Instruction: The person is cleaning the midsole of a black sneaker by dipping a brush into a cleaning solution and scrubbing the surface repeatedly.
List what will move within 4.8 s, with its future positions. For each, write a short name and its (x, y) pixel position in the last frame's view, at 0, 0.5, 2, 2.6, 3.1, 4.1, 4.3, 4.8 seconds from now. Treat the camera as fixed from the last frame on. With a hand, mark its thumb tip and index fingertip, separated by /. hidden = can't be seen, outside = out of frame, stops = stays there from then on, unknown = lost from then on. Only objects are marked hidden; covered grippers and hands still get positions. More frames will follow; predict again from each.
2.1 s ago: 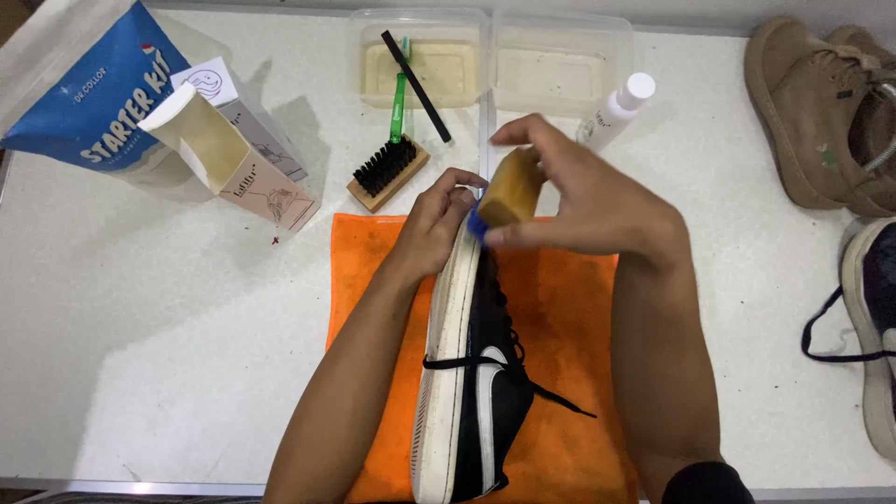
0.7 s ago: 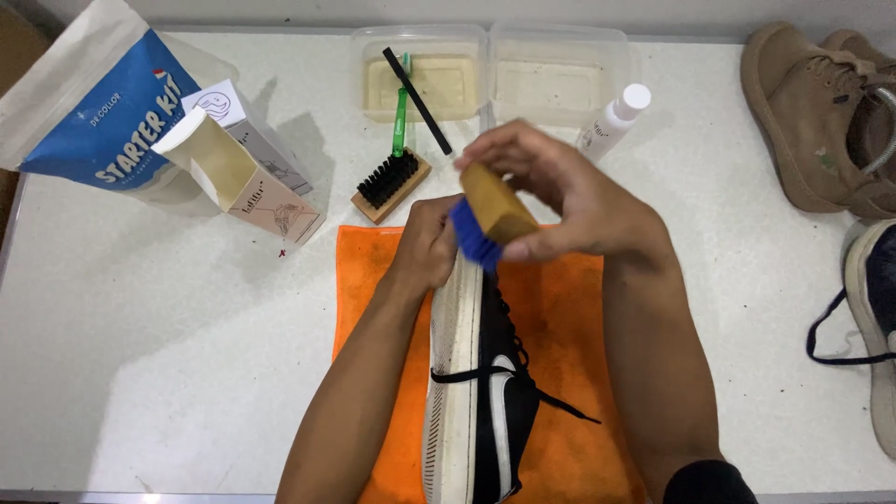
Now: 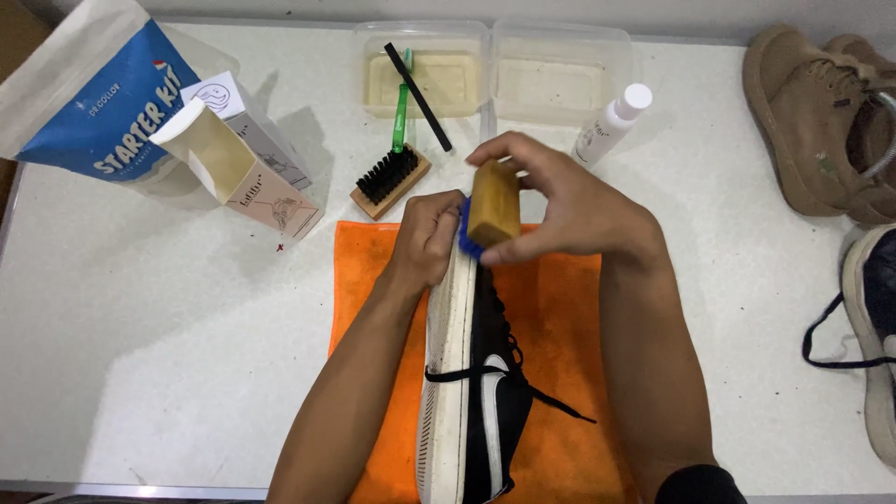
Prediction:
wooden brush with blue bristles: (491, 207) (488, 242) (482, 216) (496, 207) (492, 218) (489, 234) (501, 196) (502, 217)
left hand: (453, 212)/(456, 234) (452, 212)/(447, 232) (458, 209)/(458, 234) (459, 212)/(465, 231) (461, 211)/(468, 231) (456, 210)/(454, 236) (457, 208)/(450, 236) (458, 205)/(474, 229)
right hand: (488, 267)/(469, 161) (499, 305)/(450, 198) (470, 282)/(470, 180) (475, 267)/(498, 170) (474, 287)/(487, 175) (482, 304)/(479, 186) (474, 252)/(505, 155) (481, 294)/(498, 169)

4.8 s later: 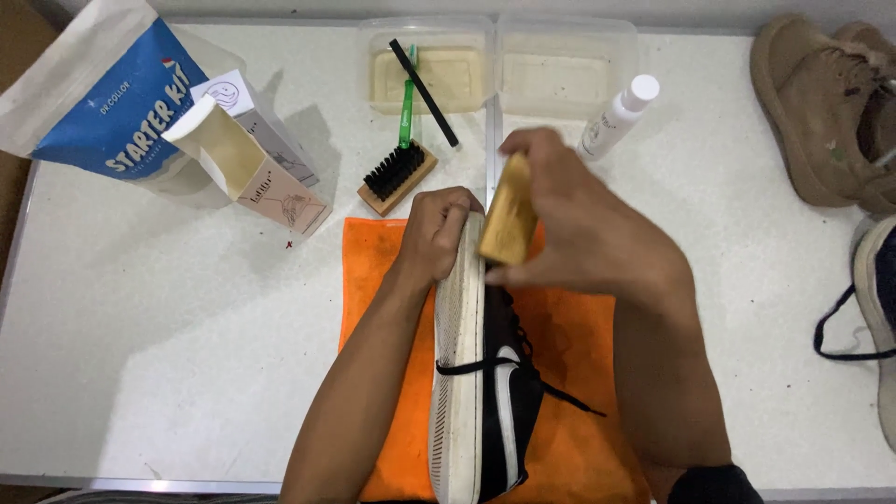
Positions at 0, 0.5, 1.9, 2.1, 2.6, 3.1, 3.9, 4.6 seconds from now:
wooden brush with blue bristles: (510, 210) (522, 199) (491, 203) (499, 191) (503, 198) (499, 203) (498, 207) (508, 187)
left hand: (465, 200)/(481, 224) (467, 200)/(484, 223) (457, 208)/(464, 231) (457, 204)/(459, 230) (459, 200)/(468, 201) (461, 198)/(461, 209) (462, 195)/(452, 211) (463, 196)/(453, 213)
right hand: (490, 288)/(506, 162) (502, 270)/(520, 149) (490, 262)/(483, 154) (497, 241)/(505, 140) (503, 263)/(512, 143) (493, 260)/(505, 163) (501, 261)/(509, 154) (484, 235)/(522, 156)

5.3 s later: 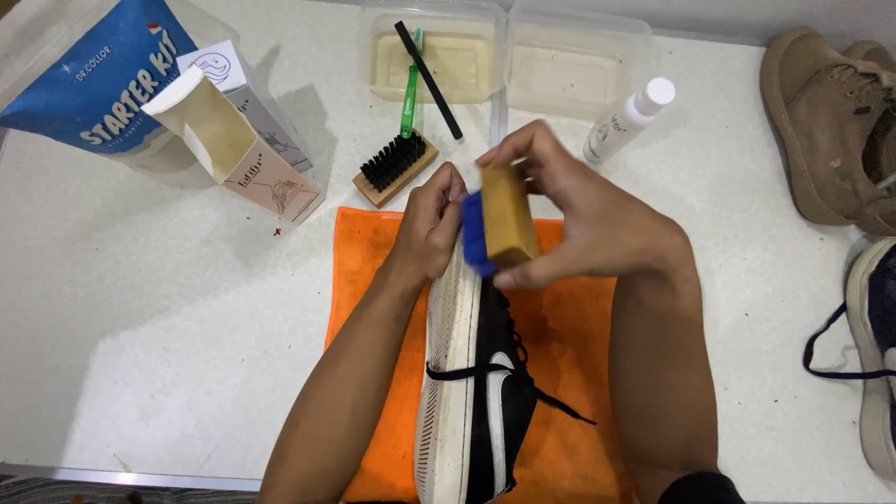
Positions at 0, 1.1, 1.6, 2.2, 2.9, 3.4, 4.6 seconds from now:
wooden brush with blue bristles: (501, 220) (504, 180) (503, 190) (494, 187) (506, 191) (497, 194) (486, 212)
left hand: (463, 194)/(453, 208) (457, 196)/(460, 191) (451, 194)/(457, 167) (446, 196)/(450, 155) (438, 197)/(445, 160) (436, 197)/(445, 162) (467, 192)/(458, 230)
right hand: (502, 288)/(488, 170) (486, 217)/(506, 155) (495, 217)/(506, 155) (486, 173)/(491, 173) (518, 147)/(490, 182) (505, 155)/(480, 179) (473, 282)/(487, 147)

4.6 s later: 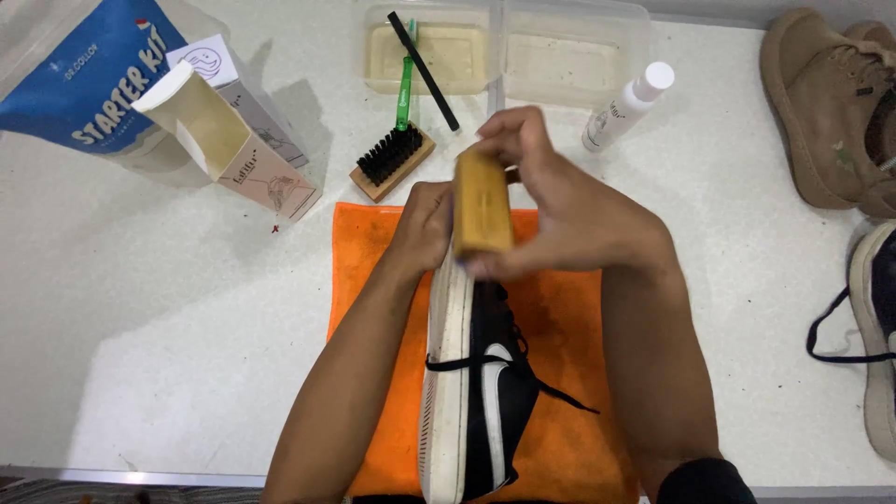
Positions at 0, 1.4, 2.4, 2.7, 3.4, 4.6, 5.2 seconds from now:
wooden brush with blue bristles: (482, 204) (496, 189) (497, 203) (499, 188) (481, 232) (498, 248) (490, 259)
right hand: (471, 275)/(481, 139) (457, 254)/(497, 142) (466, 281)/(504, 147) (470, 247)/(513, 144) (469, 309)/(466, 181) (501, 329)/(493, 197) (490, 337)/(473, 210)

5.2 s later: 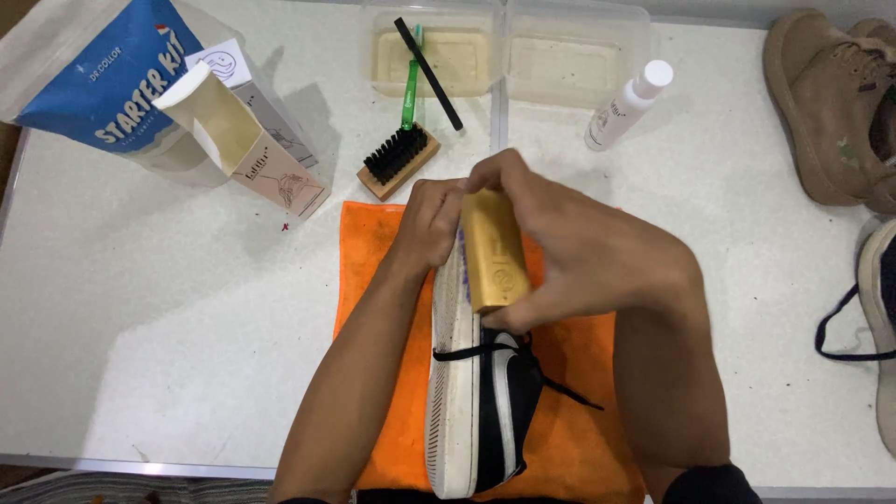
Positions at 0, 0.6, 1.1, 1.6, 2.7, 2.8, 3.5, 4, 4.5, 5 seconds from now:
wooden brush with blue bristles: (491, 251) (497, 206) (502, 179) (508, 192) (482, 214) (481, 199) (487, 190) (482, 191) (495, 170) (509, 163)
left hand: (468, 191)/(448, 218) (464, 188)/(460, 223) (464, 194)/(445, 215) (466, 184)/(450, 222) (447, 190)/(468, 179) (445, 197)/(459, 165) (448, 200)/(458, 174) (441, 201)/(447, 177) (447, 194)/(448, 177) (448, 188)/(448, 186)
right hand: (491, 326)/(475, 203) (470, 269)/(483, 173) (472, 232)/(495, 143) (481, 250)/(503, 170) (482, 277)/(440, 160) (469, 256)/(442, 145) (492, 248)/(473, 131) (483, 252)/(473, 137) (485, 211)/(501, 125) (483, 207)/(530, 120)

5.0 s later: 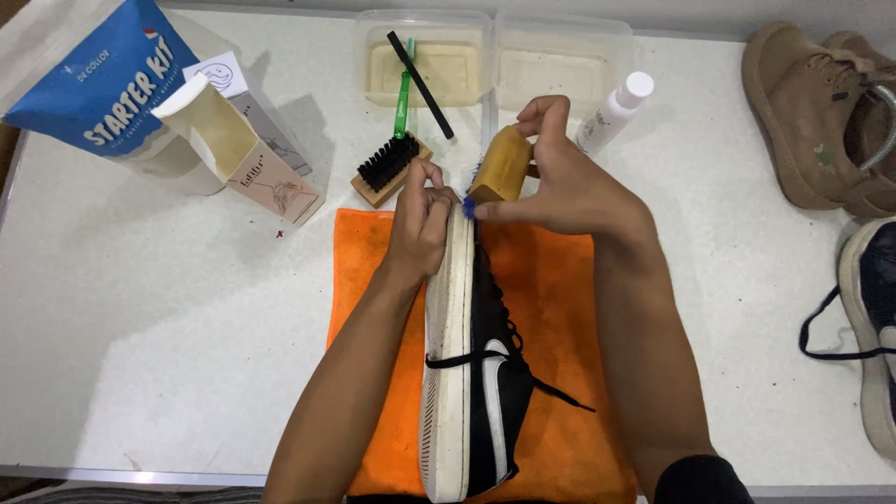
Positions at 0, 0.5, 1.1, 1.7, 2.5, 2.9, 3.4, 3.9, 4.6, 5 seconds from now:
wooden brush with blue bristles: (498, 169) (490, 186) (482, 244) (487, 203) (484, 250) (491, 246) (482, 186) (495, 196) (486, 205) (484, 187)
left hand: (440, 194)/(440, 192) (441, 196)/(440, 197) (445, 195)/(440, 200) (447, 194)/(438, 200) (446, 196)/(439, 200) (448, 192)/(439, 199) (447, 195)/(443, 199) (456, 195)/(466, 224) (454, 194)/(440, 223) (454, 191)/(437, 222)
right hand: (475, 212)/(519, 129) (462, 239)/(502, 150) (479, 322)/(475, 189) (459, 272)/(484, 162) (485, 327)/(475, 192) (491, 321)/(482, 193) (446, 238)/(482, 151) (473, 259)/(499, 155) (463, 271)/(485, 160) (453, 247)/(488, 151)

